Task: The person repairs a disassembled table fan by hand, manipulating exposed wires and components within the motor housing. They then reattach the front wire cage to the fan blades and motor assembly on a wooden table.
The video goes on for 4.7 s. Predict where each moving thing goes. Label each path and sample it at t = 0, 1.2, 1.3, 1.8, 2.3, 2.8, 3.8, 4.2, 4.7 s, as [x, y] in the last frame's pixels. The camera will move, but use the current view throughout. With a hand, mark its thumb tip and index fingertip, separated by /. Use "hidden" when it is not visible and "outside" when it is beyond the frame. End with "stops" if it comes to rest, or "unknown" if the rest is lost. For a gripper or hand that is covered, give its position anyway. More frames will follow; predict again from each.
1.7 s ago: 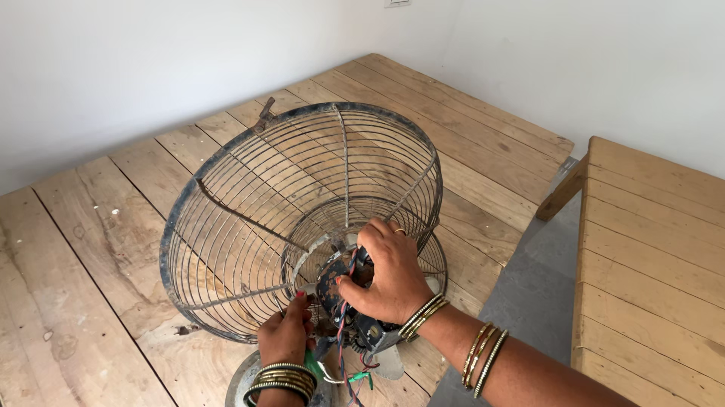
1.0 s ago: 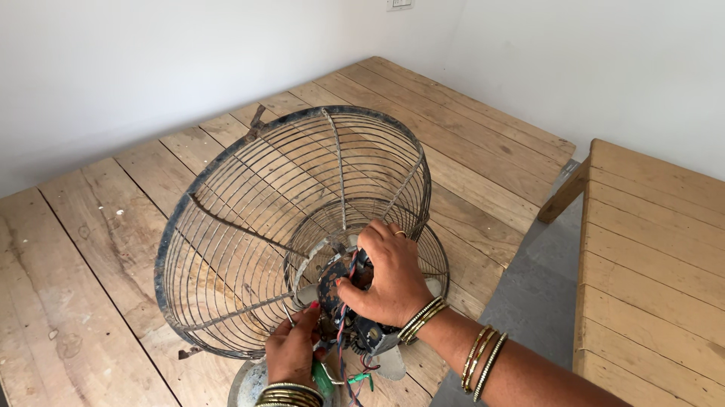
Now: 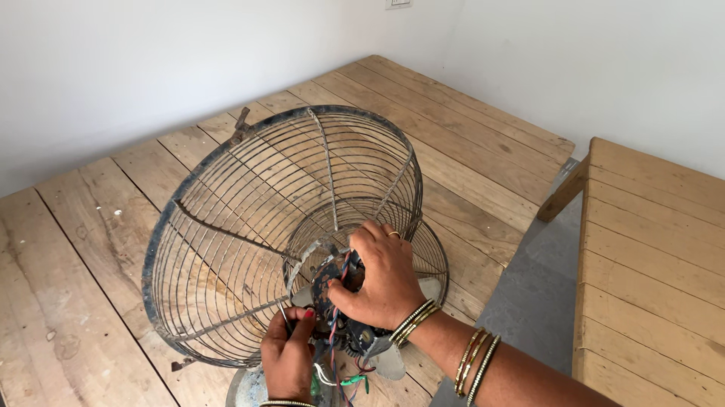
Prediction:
table fan motor body with base: [344, 317] [349, 318] [349, 318] [343, 321] [329, 337] [301, 359] [255, 398] [246, 406] [258, 403]
deep wire fan cage with blue rim: [283, 228] [287, 229] [288, 228] [282, 228] [273, 235] [261, 242] [229, 260] [218, 264] [225, 275]
screwdriver with green handle: [290, 330] [303, 329] [304, 328] [289, 341] [274, 346] [249, 358] [205, 391] [182, 395] [178, 395]
left hand: [308, 316]/[309, 320] [318, 329]/[316, 324] [316, 329]/[316, 320] [303, 337]/[302, 326] [294, 330]/[293, 323] [284, 349]/[261, 327] [228, 380]/[213, 357] [211, 388]/[197, 373] [220, 362]/[208, 351]
right hand: [336, 284]/[358, 259] [341, 283]/[360, 255] [342, 284]/[361, 255] [334, 282]/[353, 254] [311, 295]/[334, 268] [272, 301]/[296, 281] [220, 336]/[237, 306] [214, 343]/[231, 309] [283, 324]/[285, 307]

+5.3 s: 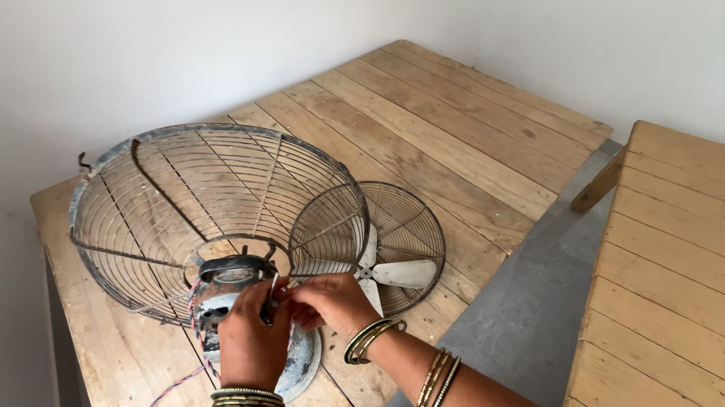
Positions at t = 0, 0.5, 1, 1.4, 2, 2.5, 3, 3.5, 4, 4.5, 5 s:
table fan motor body with base: [227, 300] [234, 286] [241, 287] [231, 289] [225, 300] [226, 296] [229, 297] [230, 295] [229, 293] [212, 304] [212, 304]
deep wire fan cage with blue rim: [221, 220] [242, 215] [251, 202] [248, 198] [240, 206] [237, 203] [238, 202] [233, 200] [232, 201] [255, 202] [255, 202]
screwdriver with green handle: [268, 303] [261, 301] [250, 298] [241, 300] [231, 315] [231, 311] [233, 311] [233, 307] [244, 307] [321, 342] [351, 321]
left hand: [286, 300]/[281, 280] [270, 293]/[266, 281] [259, 289]/[258, 276] [260, 291]/[261, 276] [245, 303]/[243, 282] [249, 297]/[248, 292] [249, 300]/[252, 294] [250, 300]/[254, 292] [255, 300]/[253, 292] [329, 337]/[329, 329] [359, 315]/[356, 307]
right hand: [296, 291]/[290, 299] [317, 295]/[313, 301] [304, 298]/[298, 301] [290, 285]/[289, 300] [278, 282]/[280, 299] [280, 284]/[274, 292] [279, 278]/[280, 286] [277, 279]/[283, 291] [284, 278]/[290, 289] [317, 313]/[307, 304] [343, 310]/[341, 309]

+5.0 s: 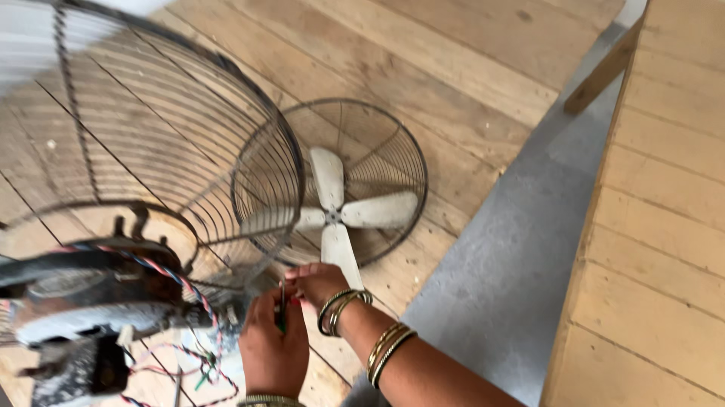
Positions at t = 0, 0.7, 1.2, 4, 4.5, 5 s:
deep wire fan cage with blue rim: [108, 158] [108, 158] [108, 158] [184, 165] [165, 168] [168, 160]
screwdriver with green handle: [281, 311] [299, 334] [295, 337] hidden hidden hidden
left hand: [291, 301]/[288, 290] [307, 331]/[305, 325] [302, 337]/[301, 334] unknown
right hand: [289, 278]/[289, 277] [320, 311]/[317, 304] [318, 312]/[316, 298] [182, 277]/[172, 278] [162, 284]/[162, 285] [189, 283]/[180, 279]

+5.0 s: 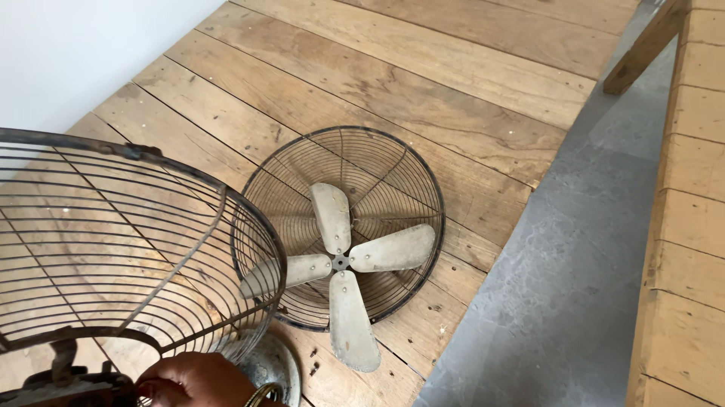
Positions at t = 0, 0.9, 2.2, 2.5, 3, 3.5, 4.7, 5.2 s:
deep wire fan cage with blue rim: [96, 266] [81, 261] [75, 247] [55, 244] outside outside stops
screwdriver with green handle: hidden [45, 405] [71, 371] [39, 374] outside outside outside outside
left hand: [265, 383]/[261, 375] [90, 355]/[82, 340] [51, 392]/[54, 343] [3, 395]/[28, 343] outside outside outside outside
right hand: [151, 400]/[143, 392] [150, 379]/[149, 376] [138, 397]/[152, 347] [115, 394]/[129, 341] [73, 404]/[34, 365] outside/[2, 381] outside outside

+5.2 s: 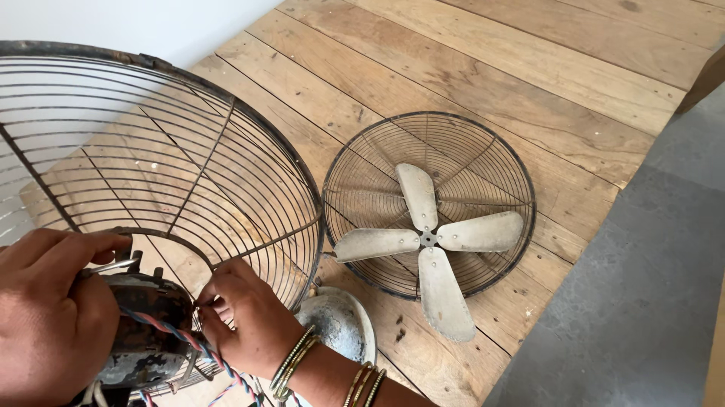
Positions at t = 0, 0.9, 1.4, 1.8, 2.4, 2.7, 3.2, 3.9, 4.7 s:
deep wire fan cage with blue rim: [130, 192] [121, 196] [120, 198] [117, 200] [152, 203] [178, 203] [165, 215] [136, 248] [130, 258]
screwdriver with green handle: [91, 271] [101, 269] [108, 269] [139, 272] [240, 279] [261, 288] [291, 298] [58, 301] [153, 331]
left hand: [79, 277]/[115, 239] [96, 271]/[123, 243] [107, 268]/[129, 243] [127, 264]/[149, 251] [220, 271]/[233, 262] [238, 278]/[250, 268] [256, 279]/[269, 279] [60, 304]/[97, 267] [183, 330]/[182, 314]
right hand: [203, 314]/[203, 305] [204, 315]/[205, 314] [211, 314]/[201, 295] [233, 302]/[219, 303] [279, 311]/[265, 308] [278, 312]/[270, 306] [299, 314]/[294, 324] [301, 308]/[290, 306] [258, 264]/[253, 267]

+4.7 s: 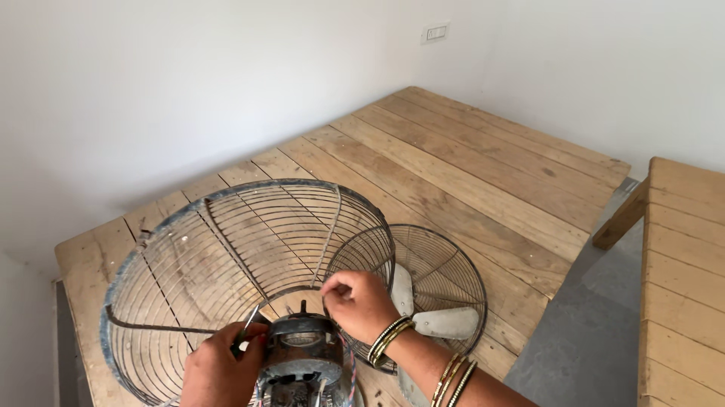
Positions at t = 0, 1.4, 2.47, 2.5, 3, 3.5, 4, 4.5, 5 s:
deep wire fan cage with blue rim: [247, 283] [246, 290] [233, 292] [234, 292] [235, 291] [241, 290] [239, 284] [242, 282] [235, 287]
screwdriver with green handle: [241, 337] [252, 327] [250, 329] [251, 329] [256, 330] [261, 331] [265, 331] [266, 330] [268, 339]
left hand: [261, 339]/[260, 329] [248, 336]/[251, 335] [218, 355]/[240, 343] [218, 355]/[239, 346] [230, 349]/[237, 331] [230, 350]/[223, 342] [228, 357]/[221, 343] [236, 356]/[233, 343] [226, 369]/[228, 357]
right hand: [327, 295]/[321, 297] [291, 304]/[289, 325] [293, 308]/[291, 328] [293, 308]/[290, 328] [282, 311]/[286, 320] [284, 317]/[292, 326] [284, 312]/[289, 324] [292, 317]/[294, 334] [288, 319]/[289, 335]

